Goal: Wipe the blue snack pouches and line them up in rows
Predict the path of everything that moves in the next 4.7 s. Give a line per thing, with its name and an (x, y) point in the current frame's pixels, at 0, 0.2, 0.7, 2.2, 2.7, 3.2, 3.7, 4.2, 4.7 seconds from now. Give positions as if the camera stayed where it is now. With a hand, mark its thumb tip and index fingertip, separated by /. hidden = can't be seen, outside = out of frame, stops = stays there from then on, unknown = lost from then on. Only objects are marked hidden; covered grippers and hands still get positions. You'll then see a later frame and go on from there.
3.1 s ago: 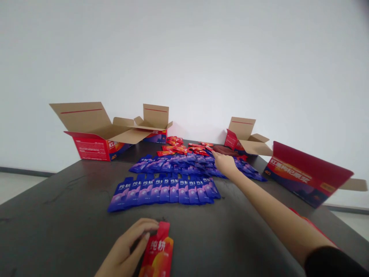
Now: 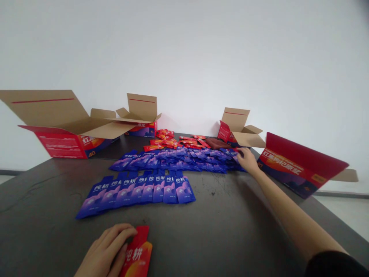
pair of blue snack pouches: (178, 189) (178, 189) (177, 185) (163, 158) hidden hidden hidden hidden hidden
blue snack pouch: (159, 189) (159, 189) (159, 189) (159, 189) (154, 193) (187, 186) (205, 154) (212, 156) hidden
blue snack pouch: (148, 189) (148, 189) (148, 189) (148, 189) (148, 189) (148, 189) (148, 189) (148, 189) (166, 202)
right hand: (237, 155)/(235, 151) (210, 168)/(206, 166) (179, 199)/(173, 183) (161, 161)/(165, 150) (157, 193)/(159, 180) (199, 186)/(189, 179) (209, 153)/(207, 149) (214, 152)/(211, 151) (172, 206)/(163, 200)

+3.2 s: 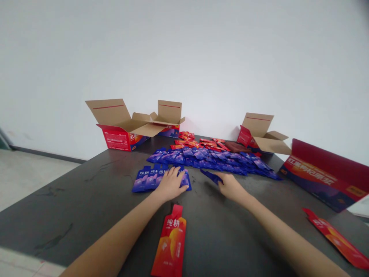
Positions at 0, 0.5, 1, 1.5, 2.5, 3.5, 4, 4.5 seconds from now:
blue snack pouch: (212, 177) (226, 154) (233, 155) hidden hidden hidden hidden hidden
blue snack pouch: (185, 180) (185, 180) (185, 180) (197, 185) (181, 154) hidden hidden hidden
blue snack pouch: (171, 172) (171, 172) (171, 172) (171, 172) (171, 172) (203, 144) (209, 153) hidden
blue snack pouch: (160, 177) (160, 177) (160, 177) (160, 177) (160, 177) (160, 177) (160, 177) (175, 188)
blue snack pouch: (151, 178) (151, 178) (151, 178) (151, 178) (151, 178) (151, 178) (151, 178) (162, 187)
left hand: (187, 185)/(186, 172) (187, 191)/(188, 177) (181, 184)/(191, 179) (195, 187)/(195, 186) (165, 191)/(159, 173) (151, 194)/(157, 182) (161, 197)/(164, 185) (162, 197)/(166, 184)
right hand: (221, 180)/(211, 174) (229, 153)/(227, 150) (234, 152)/(231, 152) (202, 190)/(194, 184) (186, 155)/(177, 152) (209, 148)/(207, 144) (209, 155)/(208, 150) (174, 203)/(172, 187)

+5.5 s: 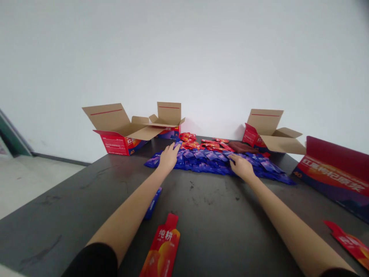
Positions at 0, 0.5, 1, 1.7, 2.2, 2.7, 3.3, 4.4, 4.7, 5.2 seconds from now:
red snack pouch: (162, 249) (162, 249) (159, 260) (206, 223) (233, 210) (248, 230) (248, 229) (142, 186) stops
red snack pouch: (352, 245) (352, 245) (352, 245) (352, 245) (352, 245) (352, 245) (352, 245) (352, 245) (367, 254) (182, 205)
blue snack pouch: (153, 203) (151, 204) (148, 205) (165, 200) (207, 206) (207, 174) (206, 152) hidden hidden hidden
left hand: (173, 153)/(179, 145) (184, 155)/(180, 149) (150, 192)/(138, 195) (172, 195)/(168, 188) (207, 189)/(210, 190) unknown
right hand: (231, 160)/(229, 156) (233, 160)/(229, 157) (165, 264)/(160, 220) (223, 232)/(222, 227) (228, 187)/(229, 186) (237, 205)/(235, 201) (236, 204)/(234, 201) (191, 180)/(188, 176) (353, 256)/(354, 241) (188, 209)/(182, 205)

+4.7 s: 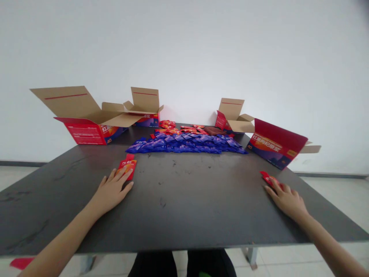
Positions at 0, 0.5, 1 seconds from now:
red snack pouch: (273, 183) (164, 177) hidden
right hand: (268, 186)/(270, 179) (171, 179)/(166, 177) unknown

